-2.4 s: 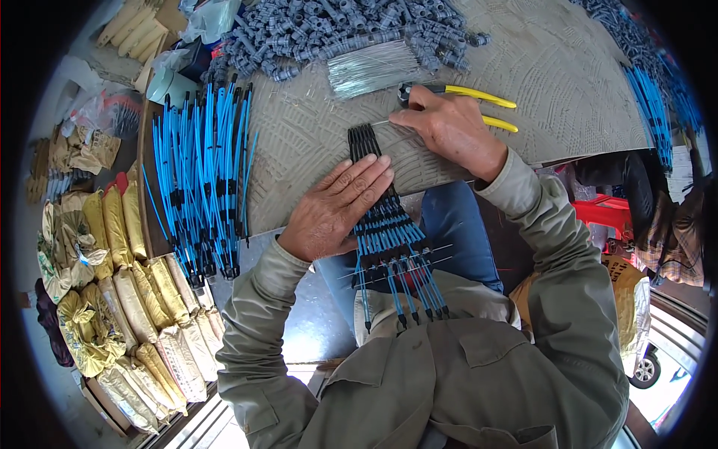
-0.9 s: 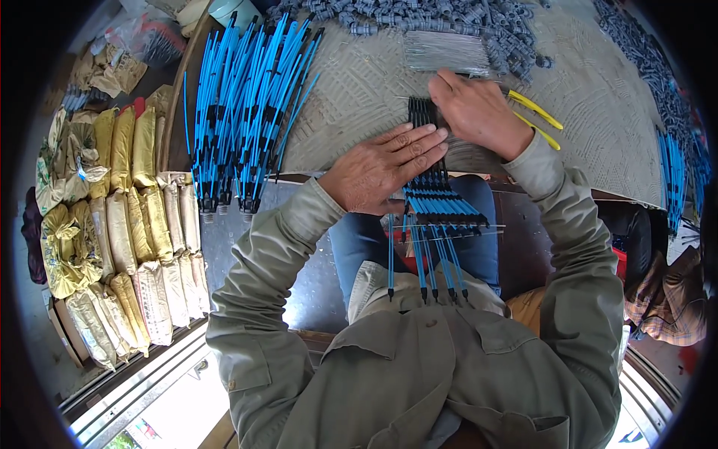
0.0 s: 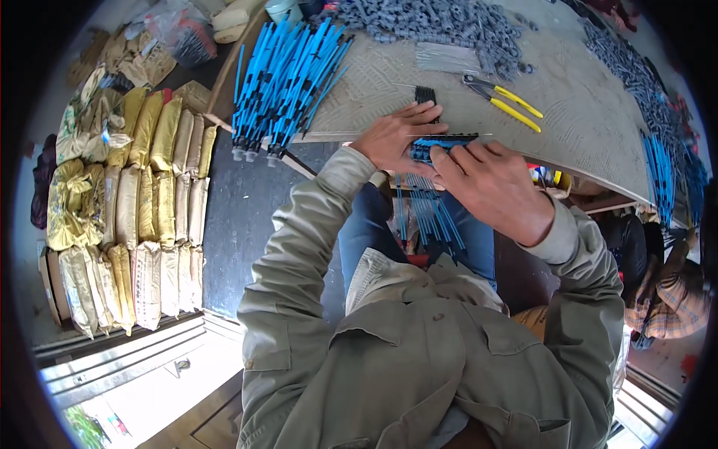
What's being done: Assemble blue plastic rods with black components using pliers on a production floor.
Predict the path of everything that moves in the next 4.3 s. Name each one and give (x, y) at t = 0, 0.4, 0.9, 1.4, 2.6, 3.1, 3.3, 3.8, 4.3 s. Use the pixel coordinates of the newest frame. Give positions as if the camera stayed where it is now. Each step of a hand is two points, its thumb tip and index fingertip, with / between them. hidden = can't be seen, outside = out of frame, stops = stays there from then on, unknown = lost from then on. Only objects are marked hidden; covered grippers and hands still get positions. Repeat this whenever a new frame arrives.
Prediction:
bundle of blue rods with black joints: (432, 163) (420, 162) (438, 152) (435, 163) (502, 204) (505, 209) (493, 210) (483, 216) (489, 211)
grey plastic hub: hidden hidden hidden hidden hidden (475, 134) (452, 166) (455, 175) (469, 169)
right hand: (440, 181)/(440, 154) (436, 163)/(433, 147) (488, 154)/(520, 109) (428, 137)/(419, 118) (492, 203)/(482, 196) (492, 206)/(485, 194) (482, 208)/(471, 196) (469, 216)/(458, 202) (475, 213)/(466, 200)

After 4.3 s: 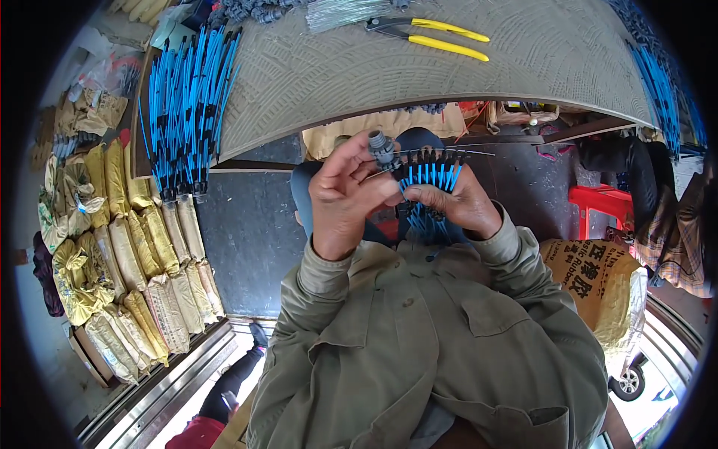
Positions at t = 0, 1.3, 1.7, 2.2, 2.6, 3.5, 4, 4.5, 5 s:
bundle of blue rods with black joints: (430, 187) (437, 193) (433, 192) (425, 194) (419, 188) (418, 206) (422, 197) (425, 199) (425, 205)
grey plastic hub: (383, 148) (396, 154) (389, 157) (381, 164) (373, 164) (375, 171) (375, 176) (376, 183) (373, 195)
left hand: (381, 168)/(376, 138) (394, 187)/(382, 146) (396, 190)/(375, 148) (391, 184)/(375, 148) (374, 183)/(368, 149) (380, 191)/(369, 156) (378, 198)/(372, 162) (382, 201)/(372, 164) (375, 215)/(375, 174)
right hand: (409, 195)/(398, 180) (412, 200)/(407, 180) (411, 199)/(403, 176) (404, 206)/(393, 183) (395, 201)/(391, 171) (450, 182)/(439, 140) (399, 209)/(405, 182) (398, 221)/(400, 184) (403, 221)/(405, 196)

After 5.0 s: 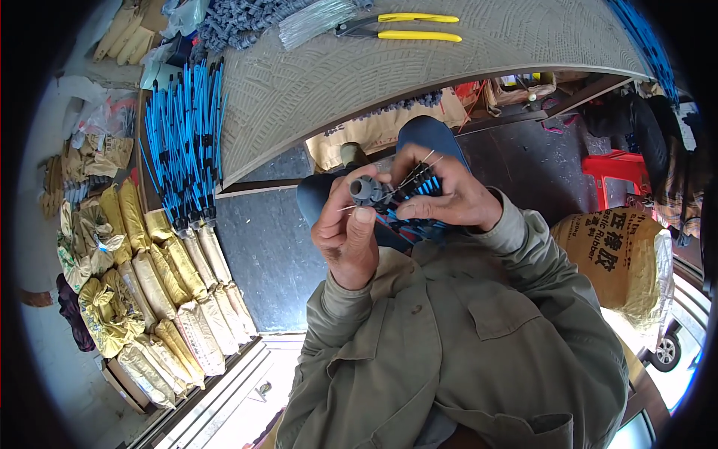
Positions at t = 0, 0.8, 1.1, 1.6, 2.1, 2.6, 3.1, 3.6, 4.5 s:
bundle of blue rods with black joints: (420, 193) (427, 187) (422, 196) (415, 197) (412, 202) (402, 194) (401, 204) (427, 231) (440, 237)
grey plastic hub: (366, 191) (382, 196) (379, 187) (370, 191) (382, 197) (379, 190) (381, 190) (410, 215) (415, 233)
left hand: (369, 210)/(365, 171) (382, 219)/(384, 176) (375, 206)/(378, 167) (358, 204)/(377, 170) (363, 210)/(391, 179) (362, 199)/(383, 172) (365, 201)/(381, 178) (394, 232)/(409, 197) (428, 266)/(420, 224)
right hand: (400, 213)/(400, 188) (414, 211)/(404, 178) (409, 206)/(405, 174) (404, 205)/(403, 183) (418, 204)/(393, 166) (397, 224)/(391, 163) (396, 219)/(394, 173) (434, 242)/(405, 212) (442, 260)/(414, 228)

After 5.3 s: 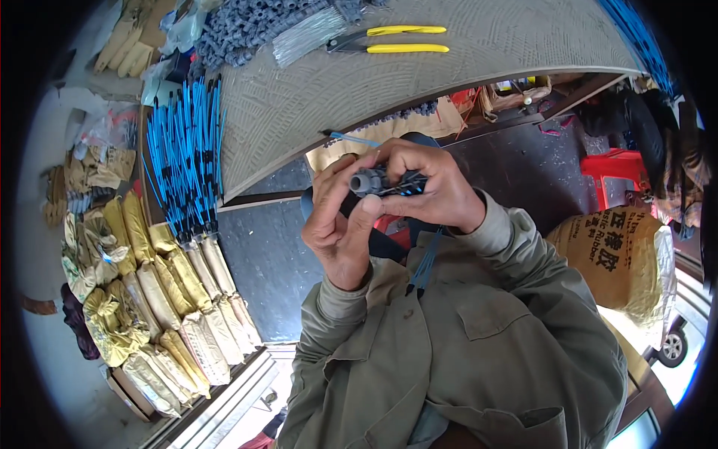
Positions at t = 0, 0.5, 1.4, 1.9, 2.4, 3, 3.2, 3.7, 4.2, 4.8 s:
bundle of blue rods with black joints: (408, 186) (405, 178) (396, 168) (400, 182) (394, 182) (378, 185) (376, 186) (373, 177) stops
grey plastic hub: (367, 183) (353, 168) (351, 162) (362, 167) (346, 179) (325, 181) (323, 182) (324, 170) (326, 174) (333, 171)
left hand: (385, 200)/(369, 163) (363, 180)/(344, 155) (365, 174)/(351, 148) (373, 182)/(359, 155) (368, 187)/(351, 161) (338, 184)/(325, 164) (335, 185)/(325, 165) (337, 173)/(328, 156) (334, 180)/(328, 157) (347, 178)/(341, 155)
right hand: (381, 213)/(401, 185) (387, 193)/(396, 168) (386, 174)/(390, 167) (395, 181)/(386, 164) (383, 190)/(378, 164) (391, 207)/(374, 167) (393, 196)/(369, 166) (391, 185)/(373, 154) (384, 185)/(372, 160) (387, 173)/(354, 147)

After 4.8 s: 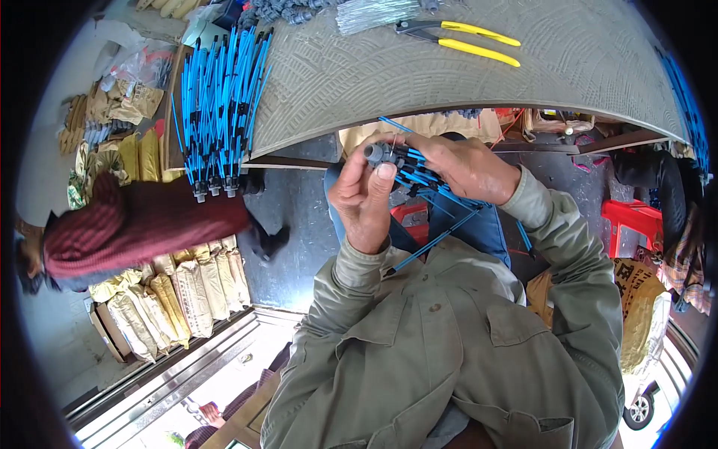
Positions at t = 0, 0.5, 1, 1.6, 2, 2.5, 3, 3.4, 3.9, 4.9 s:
bundle of blue rods with black joints: (418, 174) (423, 188) (431, 196) (417, 205) (416, 211) (422, 213) (448, 229) (457, 221) (393, 225) (332, 275)
grey plastic hub: (379, 155) (388, 171) (396, 176) (377, 200) (370, 206) (378, 201) (401, 223) (410, 214) (311, 230) (288, 247)
left hand: (392, 166)/(390, 140) (394, 180)/(397, 152) (404, 187)/(402, 156) (400, 207)/(392, 176) (378, 218)/(384, 184) (393, 214)/(390, 181) (433, 212)/(411, 196) (447, 201)/(427, 192) (341, 211)/(317, 212) (317, 245)/(299, 238)
right hand: (429, 169)/(404, 135) (445, 182)/(421, 147) (444, 190)/(426, 156) (438, 207)/(417, 185) (428, 216)/(419, 194) (436, 202)/(420, 190) (451, 217)/(437, 206) (456, 213)/(463, 194) (509, 121)/(503, 128) (344, 240)/(335, 229)

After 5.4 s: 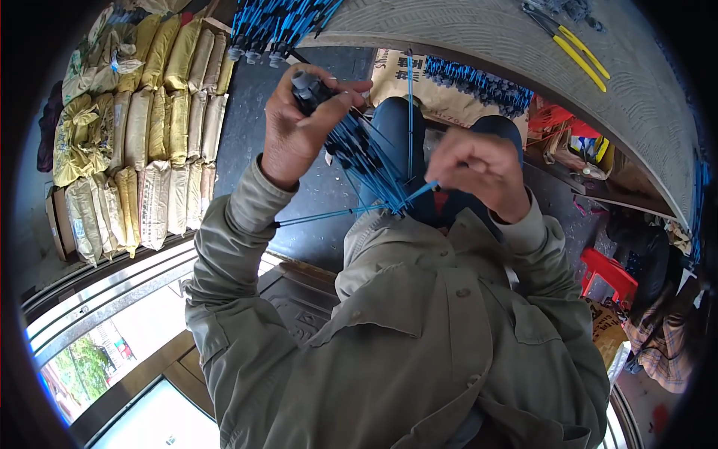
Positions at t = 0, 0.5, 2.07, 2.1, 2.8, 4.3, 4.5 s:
bundle of blue rods with black joints: (363, 157) (364, 161) (357, 189) (351, 191) hidden (335, 153) (347, 154)
grey plastic hub: (307, 89) (318, 86) (306, 124) (300, 140) hidden (338, 174) (350, 178)
yellow-handled pliers: (568, 43) (568, 43) (568, 43) (568, 43) (589, 56) (459, 132) (451, 118)
left hand: (349, 101)/(337, 85) (354, 95)/(344, 84) (350, 135)/(336, 116) (340, 149)/(327, 129) unknown
right hand: (440, 185)/(440, 172) (402, 164)/(389, 148) (540, 97)/(552, 76) (568, 71)/(581, 62) (591, 73)/(593, 76) (456, 94)/(463, 89) (452, 72)/(450, 67)

